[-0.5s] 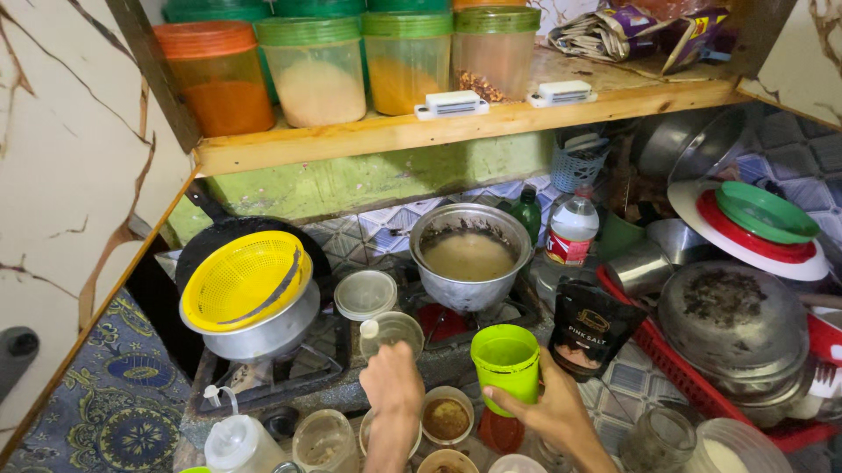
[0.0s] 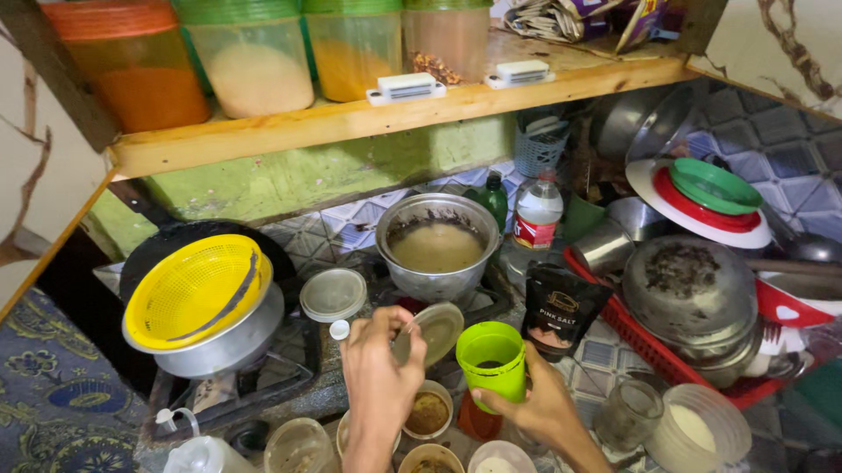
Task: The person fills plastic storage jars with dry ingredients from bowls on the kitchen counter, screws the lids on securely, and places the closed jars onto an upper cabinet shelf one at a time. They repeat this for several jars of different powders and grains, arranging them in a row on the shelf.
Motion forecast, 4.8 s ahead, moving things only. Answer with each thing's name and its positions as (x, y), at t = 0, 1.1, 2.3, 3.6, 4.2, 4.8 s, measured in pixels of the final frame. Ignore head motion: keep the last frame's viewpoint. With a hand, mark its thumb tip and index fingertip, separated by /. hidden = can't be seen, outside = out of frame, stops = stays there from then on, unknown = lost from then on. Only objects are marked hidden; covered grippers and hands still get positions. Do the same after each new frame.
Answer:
lime green plastic jar: (492, 365) (531, 374) (503, 361) (451, 334) (437, 349) (434, 346)
translucent round plastic lid: (432, 334) (468, 369) hidden hidden hidden hidden
clear round plastic lid: (333, 292) (333, 292) (333, 292) (340, 292) (340, 296) (331, 272)
left hand: (416, 335)/(408, 321) (455, 337)/(459, 324) (395, 303)/(395, 302) (344, 301)/(340, 303) (326, 280)/(326, 280) (326, 267)/(314, 256)
right hand: (476, 394)/(498, 351) (512, 409)/(534, 353) (483, 390)/(512, 336) (438, 363)/(463, 303) (429, 381)/(444, 321) (426, 378)/(436, 320)

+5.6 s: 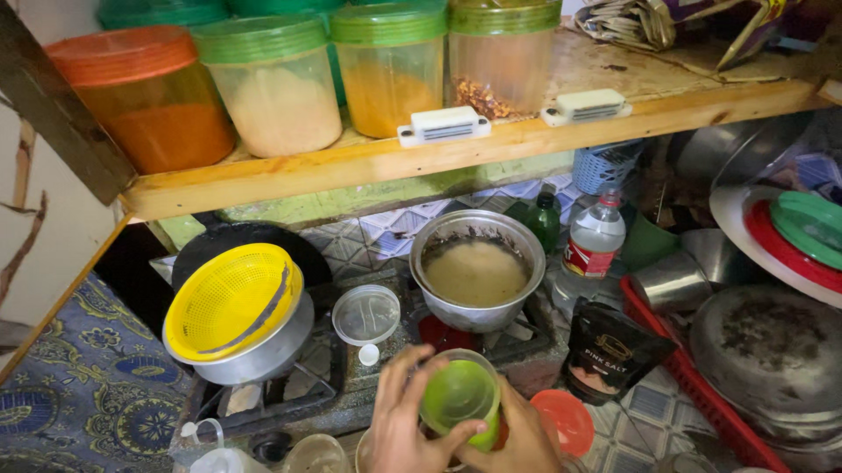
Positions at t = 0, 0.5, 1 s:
lime green plastic jar: (466, 410) (550, 430) outside
clear round plastic lid: (459, 392) (495, 401) (570, 451)
left hand: (476, 429)/(442, 364) (512, 438)/(464, 346) outside/(549, 403)
right hand: (459, 442)/(472, 368) (532, 466)/(563, 394) outside/(671, 463)

